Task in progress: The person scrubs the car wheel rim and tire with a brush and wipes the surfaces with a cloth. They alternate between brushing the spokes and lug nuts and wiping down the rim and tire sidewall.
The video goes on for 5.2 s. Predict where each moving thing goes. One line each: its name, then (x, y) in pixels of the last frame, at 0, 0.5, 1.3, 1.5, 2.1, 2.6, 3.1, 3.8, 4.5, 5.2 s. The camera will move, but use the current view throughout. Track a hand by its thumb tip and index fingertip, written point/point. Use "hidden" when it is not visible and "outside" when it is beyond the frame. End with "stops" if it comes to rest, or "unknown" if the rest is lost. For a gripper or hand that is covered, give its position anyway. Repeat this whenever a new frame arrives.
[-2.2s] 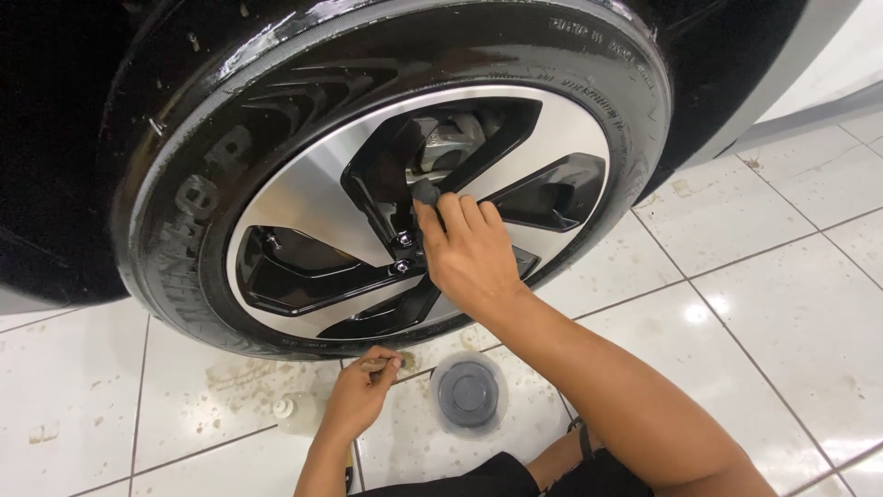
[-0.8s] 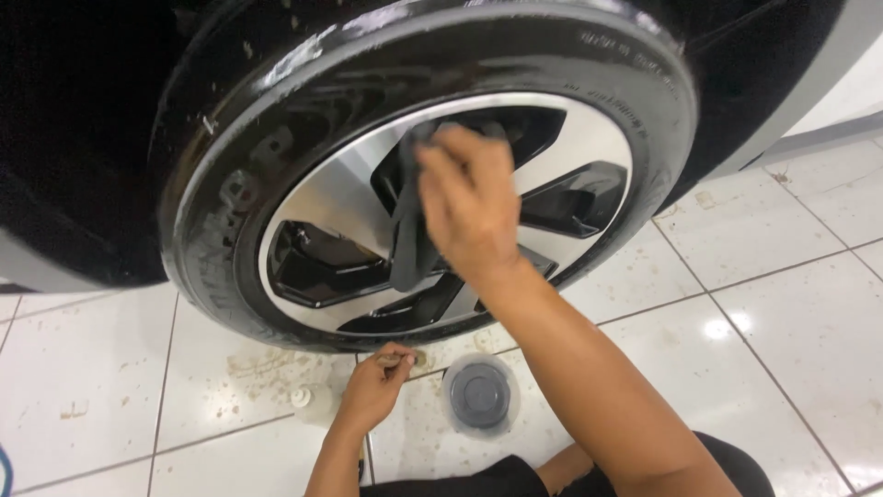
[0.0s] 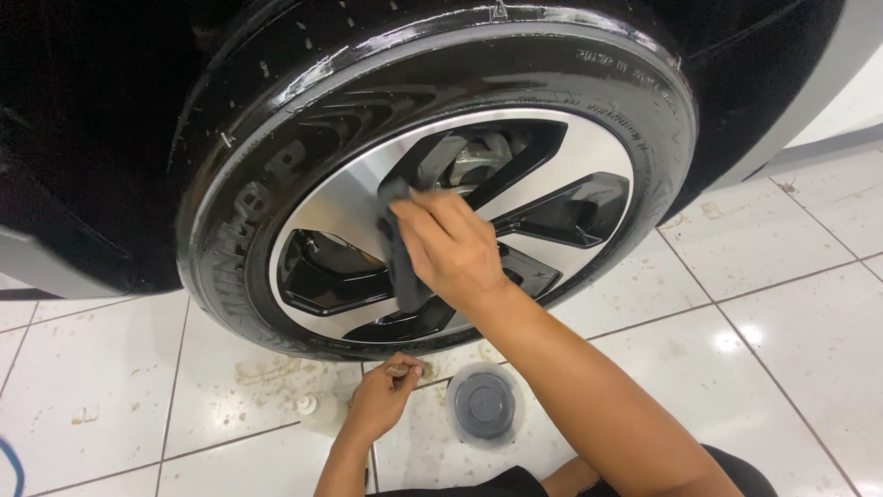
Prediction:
dark gray cloth: (399, 242) (432, 199) (504, 188) (491, 180) (532, 214) (444, 255) (433, 283) (408, 282) (364, 254) (345, 260)
right hand: (405, 211)/(402, 205) (473, 153)/(467, 143) (560, 134)/(554, 132) (527, 133)/(517, 133) (558, 188)/(553, 174) (447, 235)/(440, 227) (446, 252)/(441, 256) (403, 238)/(402, 231) (356, 196)/(354, 187) (347, 230)/(330, 215)

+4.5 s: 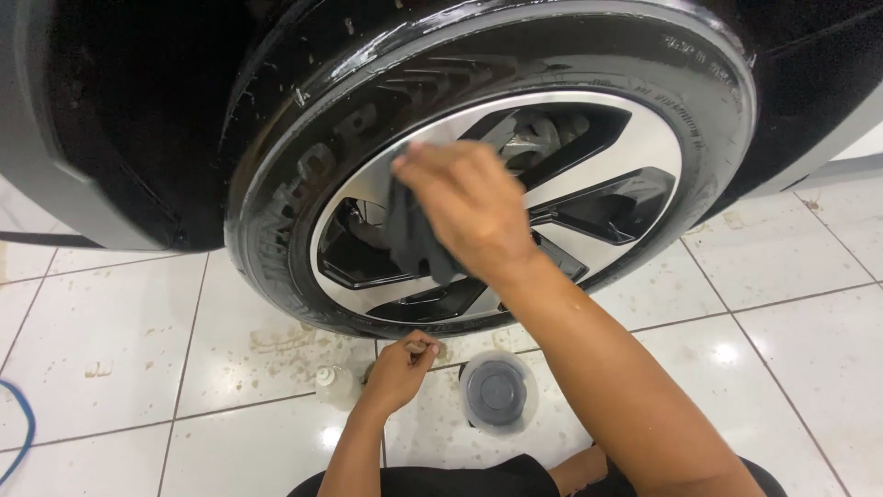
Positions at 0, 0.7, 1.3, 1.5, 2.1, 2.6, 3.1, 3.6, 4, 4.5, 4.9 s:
dark gray cloth: (411, 228) (390, 233) (379, 242) (403, 247) (398, 254) (427, 256) (429, 249) (410, 239) (434, 261) (432, 256) (452, 277)
right hand: (408, 168)/(410, 158) (395, 203)/(379, 185) (385, 204)/(363, 186) (403, 207)/(389, 186) (401, 202)/(395, 198) (429, 207)/(417, 205) (428, 200)/(420, 194) (422, 212)/(397, 189) (426, 242)/(404, 241) (435, 229)/(431, 219) (461, 247)/(453, 243)

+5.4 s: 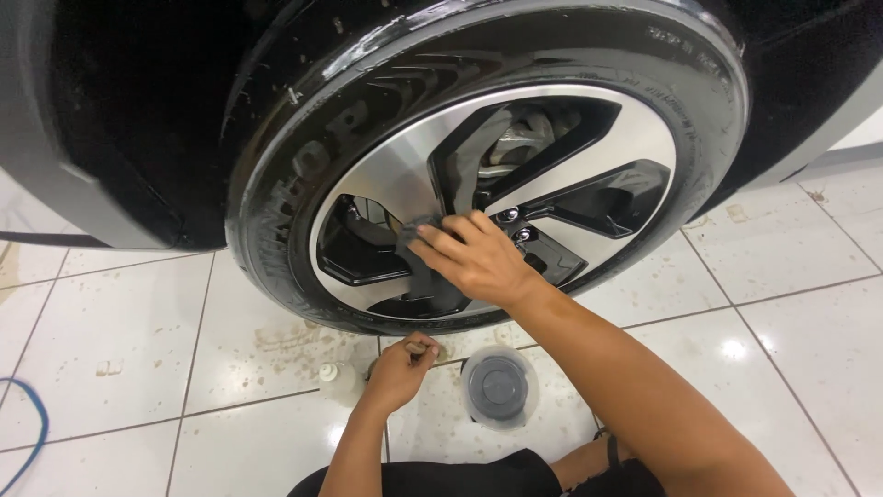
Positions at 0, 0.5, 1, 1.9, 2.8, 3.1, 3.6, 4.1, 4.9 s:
dark gray cloth: (428, 265) (432, 285) (434, 277) (547, 287) (533, 203) (542, 213) (504, 247) (481, 307) (451, 220)
round detailing brush with wooden handle: (421, 348) (422, 347) (421, 350) (510, 341) (460, 329) (459, 325) (450, 322) (473, 341) (616, 286)
left hand: (434, 347)/(438, 355) (434, 345)/(441, 353) (434, 348)/(439, 357) (519, 331)/(535, 327) (466, 316)/(479, 304) (466, 312)/(479, 303) (458, 311)/(467, 298) (474, 342)/(484, 321) (461, 233)/(448, 215)
right hand: (432, 244)/(415, 240) (442, 256)/(423, 251) (475, 243)/(458, 240) (563, 281)/(562, 240) (543, 216)/(531, 206) (533, 222)/(530, 219) (509, 262)/(494, 252) (516, 343)/(496, 302) (595, 280)/(598, 290)

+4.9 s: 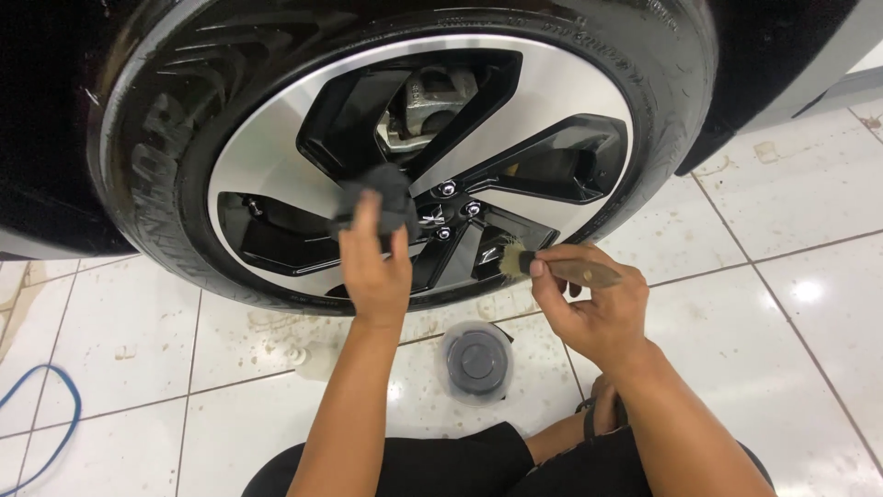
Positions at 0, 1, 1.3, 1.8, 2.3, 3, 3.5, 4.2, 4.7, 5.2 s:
dark gray cloth: (381, 202) (388, 219) (351, 182) (354, 183) (409, 214) (428, 218) (432, 210) (434, 209) (407, 261) (436, 235)
round detailing brush with wooden handle: (559, 268) (557, 276) (560, 277) (554, 280) (549, 282) (560, 285) stops
left hand: (396, 215)/(375, 197) (385, 232)/(381, 222) (349, 194)/(341, 177) (352, 211)/(352, 187) (407, 220)/(396, 207) (395, 199)/(406, 221) (397, 204)/(410, 218) (393, 205)/(406, 223) (416, 253)/(409, 262) (401, 230)/(406, 242)

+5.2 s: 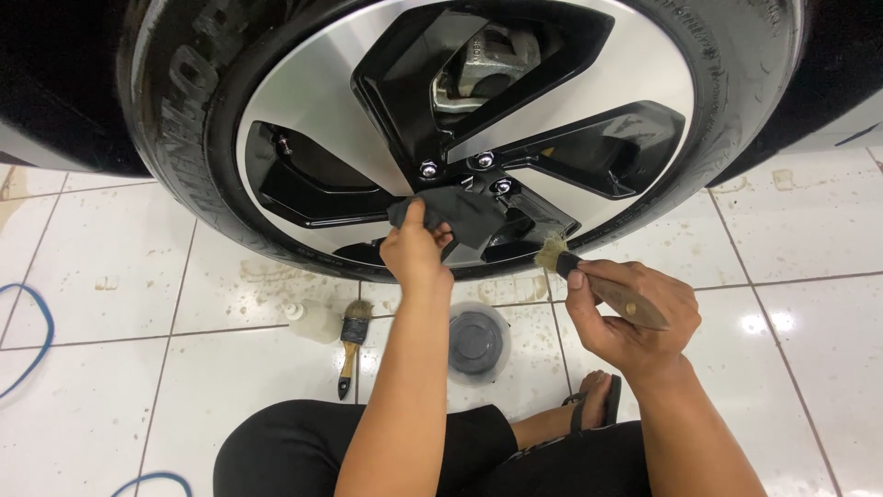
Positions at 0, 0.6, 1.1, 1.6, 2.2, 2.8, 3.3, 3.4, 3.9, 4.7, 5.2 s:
dark gray cloth: (455, 214) (453, 217) (430, 212) (456, 217) (486, 227) (491, 215) (463, 219) (462, 217) (500, 226) (490, 200) (533, 197)
round detailing brush with wooden handle: (595, 280) (591, 282) (593, 285) (599, 284) (602, 281) (615, 286) (609, 284) (608, 284) (629, 278) (660, 280) (661, 282)
left hand: (421, 203)/(424, 216) (426, 203)/(436, 218) (429, 205)/(427, 219) (424, 205)/(433, 223) (468, 210)/(470, 226) (459, 210)/(464, 225) (473, 215)/(464, 233) (475, 216)/(459, 226) (488, 208)/(490, 226) (501, 192)/(500, 217) (497, 185)/(504, 205)
right hand: (583, 266)/(580, 271) (577, 270)/(575, 274) (578, 270)/(577, 273) (587, 267)/(583, 273) (588, 266)/(584, 268) (604, 267)/(600, 272) (599, 266)/(596, 270) (595, 267)/(594, 270) (616, 262)/(614, 266) (645, 260)/(644, 264) (651, 259)/(650, 270)

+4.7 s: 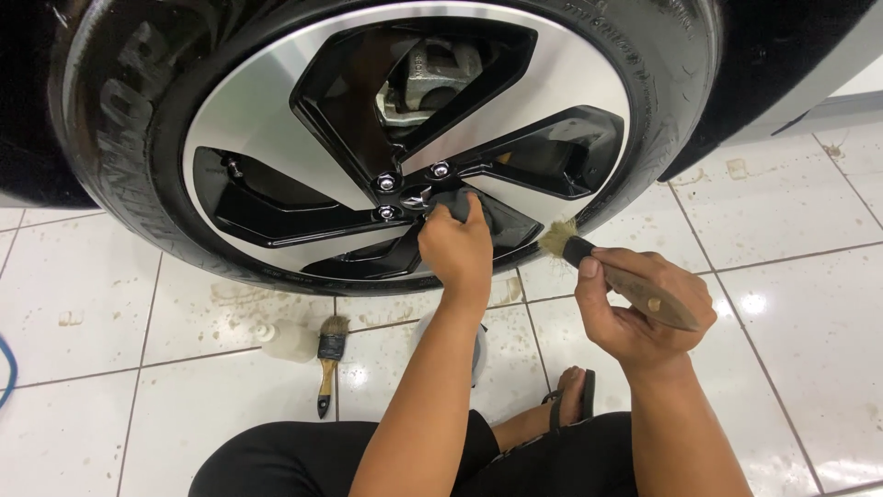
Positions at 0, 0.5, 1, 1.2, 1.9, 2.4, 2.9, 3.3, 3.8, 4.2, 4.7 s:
dark gray cloth: (455, 206) (497, 200) (447, 209) (443, 186) (449, 198) (345, 307) (370, 306) (367, 302) (387, 293) (439, 184) (451, 186)
round detailing brush with wooden handle: (610, 273) (611, 275) (605, 276) (601, 275) (607, 264) (468, 223) (460, 228) (472, 230) (491, 222) (585, 213) (616, 234)
left hand: (465, 197)/(466, 222) (461, 191)/(470, 210) (464, 201)/(451, 222) (446, 172)/(436, 202) (455, 178)/(447, 198) (339, 299)/(339, 306) (371, 297)/(369, 306) (368, 294)/(364, 305) (392, 291)/(384, 290) (444, 183)/(418, 166) (433, 177)/(430, 185)
right hand: (594, 255)/(594, 259) (600, 254)/(600, 264) (589, 258)/(590, 264) (585, 255)/(585, 262) (594, 251)/(600, 248) (456, 228)/(451, 215) (446, 231)/(439, 218) (464, 232)/(456, 221) (480, 226)/(475, 211) (579, 219)/(578, 205) (609, 241)/(608, 231)

